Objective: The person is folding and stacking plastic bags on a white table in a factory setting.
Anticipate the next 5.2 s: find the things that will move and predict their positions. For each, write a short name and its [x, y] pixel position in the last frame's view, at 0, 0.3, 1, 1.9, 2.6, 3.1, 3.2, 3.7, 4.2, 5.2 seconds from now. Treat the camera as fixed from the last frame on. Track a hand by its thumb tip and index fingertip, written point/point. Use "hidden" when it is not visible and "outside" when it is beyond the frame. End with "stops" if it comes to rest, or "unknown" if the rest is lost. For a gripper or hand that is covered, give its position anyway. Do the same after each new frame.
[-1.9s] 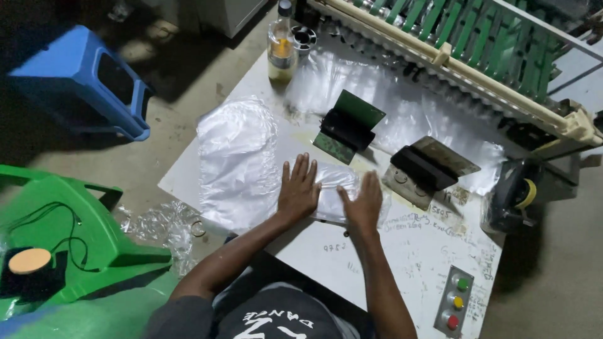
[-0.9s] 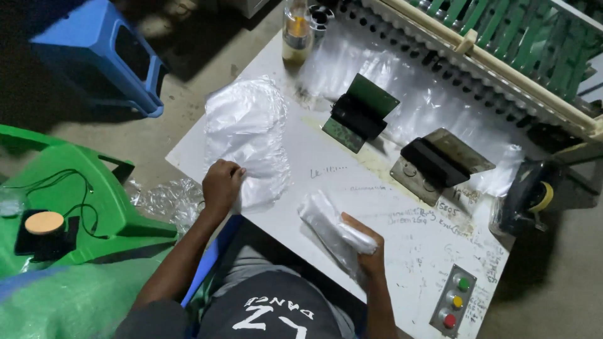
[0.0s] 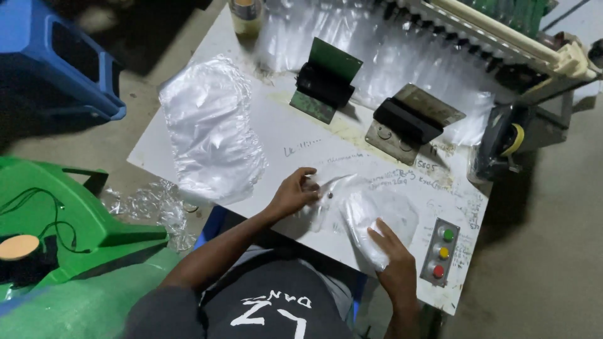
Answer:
stack of clear plastic bags: [366, 226] [390, 223] [354, 210] [370, 175] [333, 190] [343, 184] [341, 188] [324, 226] [318, 241] [338, 161]
single clear plastic bag: [344, 200] [335, 193] [349, 204] [370, 177] [339, 192] [346, 185] [343, 188] [324, 226] [318, 241] [338, 161]
left hand: [322, 192]/[315, 175] [313, 178]/[308, 180] [325, 188]/[343, 176] [363, 230]/[366, 224] [335, 223]/[343, 203] [332, 183]/[337, 163] [326, 192]/[326, 175] [338, 192]/[338, 182] [332, 209]/[323, 203] [340, 182]/[339, 175]
right hand: [369, 253]/[372, 228] [392, 238]/[402, 221] [355, 225]/[360, 207] [388, 202]/[374, 200] [406, 176]/[412, 163] [343, 170]/[366, 153] [347, 183]/[365, 168] [351, 193]/[350, 190] [335, 212]/[343, 209] [506, 178]/[501, 186]

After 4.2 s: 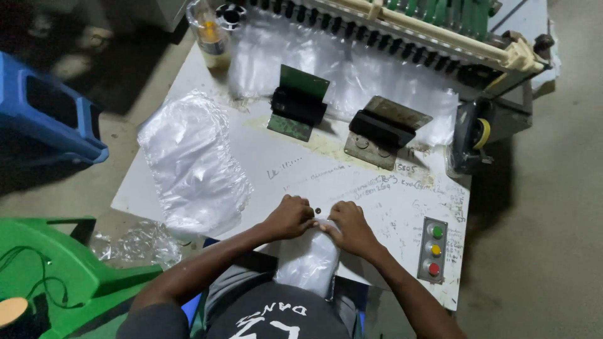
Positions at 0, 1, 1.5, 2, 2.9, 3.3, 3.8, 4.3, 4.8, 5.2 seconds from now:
stack of clear plastic bags: [309, 259] [315, 179] [319, 193] [329, 245] hidden hidden hidden hidden hidden hidden
single clear plastic bag: [309, 259] [315, 179] [319, 193] [329, 245] hidden hidden hidden hidden hidden hidden
stack of clear plastic bags: hidden [283, 61] [283, 61] [283, 61] [283, 61] [283, 61] [280, 57] [287, 54] [267, 79] [310, 223]
stack of clear plastic bags: hidden [397, 91] [397, 91] [397, 91] [397, 91] [397, 91] [397, 91] [406, 97] [419, 188] [405, 213]
left hand: [318, 225]/[310, 220] [320, 199]/[318, 192] [343, 214]/[342, 216] [335, 212]/[331, 212] [317, 193]/[318, 188] [225, 94]/[223, 107] [224, 52]/[243, 85] [272, 59]/[257, 66] [259, 116]/[246, 121] [300, 182]/[303, 178]
right hand: [322, 228]/[329, 224] [480, 172]/[477, 180] [348, 208]/[351, 222] [330, 245]/[345, 225] [425, 336]/[424, 335] [434, 222]/[439, 216] [441, 116]/[439, 132] [422, 122]/[433, 122] [414, 243]/[412, 209] [350, 209]/[339, 203]

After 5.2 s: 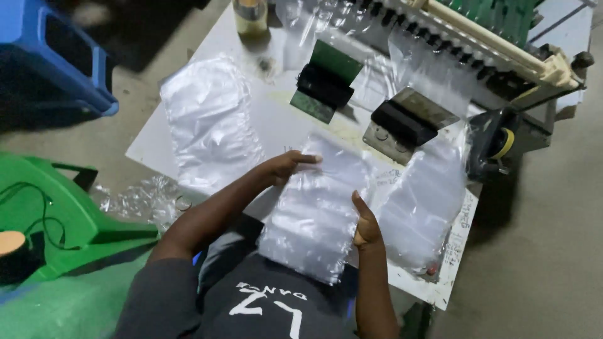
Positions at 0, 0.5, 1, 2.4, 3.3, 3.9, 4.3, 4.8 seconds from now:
stack of clear plastic bags: [316, 207] [344, 171] [329, 182] [311, 209] [349, 215] [374, 215] [353, 203] [367, 199]
single clear plastic bag: hidden hidden hidden [214, 148] [338, 185] [320, 179] [341, 195] [357, 195]
left hand: [314, 164]/[316, 161] [336, 152]/[330, 148] [299, 195]/[305, 190] [223, 163]/[216, 165] [325, 201]/[308, 163] [294, 171]/[292, 176] [321, 189]/[312, 186] [330, 186]/[335, 177]
right hand: [359, 198]/[347, 192] [367, 164]/[368, 161] [344, 219]/[343, 211] [323, 219]/[341, 214] [351, 238]/[351, 214] [374, 229]/[385, 212] [348, 225]/[351, 209] [361, 210]/[365, 203]

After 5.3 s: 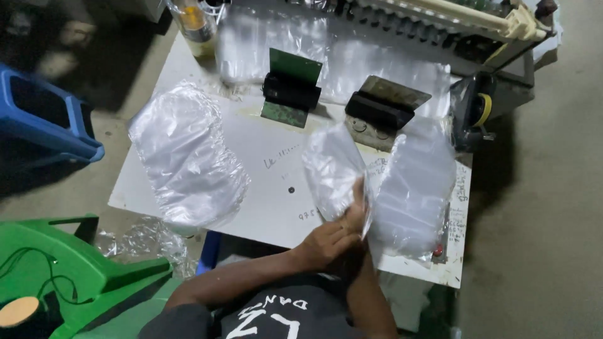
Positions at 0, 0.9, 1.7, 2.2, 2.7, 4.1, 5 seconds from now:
stack of clear plastic bags: [334, 171] [297, 160] [293, 162] [291, 162] [291, 162] hidden [295, 165]
stack of clear plastic bags: [413, 188] [413, 188] [413, 188] [391, 210] [435, 164] [301, 169] [295, 165]
single clear plastic bag: [336, 177] [316, 160] [307, 163] [299, 162] [299, 162] hidden [303, 168]
left hand: [353, 247]/[357, 239] [293, 157]/[291, 139] [286, 162]/[279, 140] [381, 204]/[364, 161] [390, 196]/[386, 189] [279, 170]/[281, 168] [290, 162]/[270, 138]
right hand: [362, 188]/[358, 178] [333, 161]/[318, 129] [462, 170]/[467, 168] [413, 206]/[416, 198] [420, 199]/[414, 192] [319, 186]/[316, 170] [305, 159]/[341, 144]

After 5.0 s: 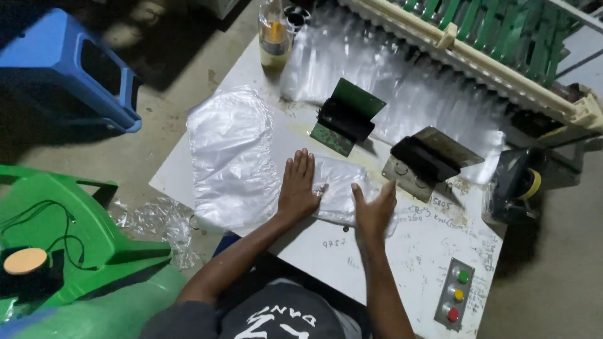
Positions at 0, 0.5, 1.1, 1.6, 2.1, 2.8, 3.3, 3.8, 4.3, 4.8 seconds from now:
stack of clear plastic bags: [334, 188] [341, 203] [345, 253] [490, 302] [388, 261] [371, 235] [379, 231] [365, 206] [360, 234] [370, 227]
stack of clear plastic bags: [334, 188] [341, 199] [344, 248] [486, 299] [385, 256] [366, 232] [374, 228] [359, 203] [355, 230] [364, 224]
single clear plastic bag: [341, 193] [341, 206] [340, 259] hidden hidden hidden hidden hidden hidden hidden
single clear plastic bag: hidden hidden [236, 172] [368, 227] [362, 228] [360, 235] [372, 230] [364, 206] [367, 234] [375, 228]
left hand: [329, 184]/[315, 155] [326, 205]/[312, 165] [251, 189]/[247, 192] [345, 208]/[352, 213] [327, 207]/[324, 217] [335, 223]/[325, 227] [346, 232]/[353, 225] [378, 269]/[376, 264] [360, 276]/[364, 245] [357, 233]/[363, 211]
right hand: [346, 185]/[383, 179] [354, 221]/[349, 197] [349, 268]/[355, 232] [444, 310]/[480, 307] [394, 280]/[394, 258] [368, 252]/[372, 231] [377, 243]/[378, 247] [393, 226]/[380, 219] [444, 242]/[461, 242] [331, 217]/[351, 189]

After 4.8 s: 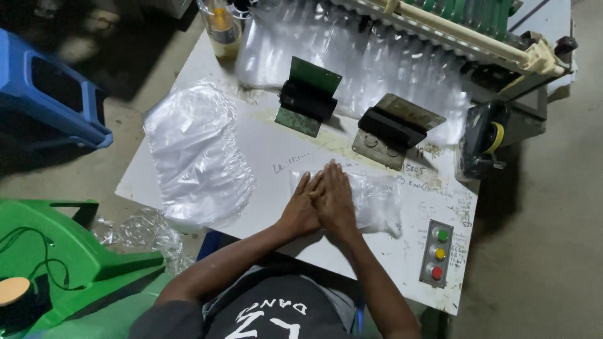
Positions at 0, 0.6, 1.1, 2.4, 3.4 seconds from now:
stack of clear plastic bags: [344, 201] [328, 222] [314, 260] [318, 183] [326, 226]
stack of clear plastic bags: [344, 201] [328, 222] [314, 260] [318, 183] [326, 226]
single clear plastic bag: [351, 201] [328, 222] [314, 260] [318, 183] [326, 226]
left hand: [334, 209]/[337, 186] [321, 218]/[323, 203] [327, 222]/[322, 209] [329, 206]/[328, 197] [319, 190]/[317, 195]
right hand: [304, 196]/[322, 166] [323, 234]/[322, 227] [339, 221]/[343, 214] [506, 168]/[505, 173] [326, 203]/[337, 183]

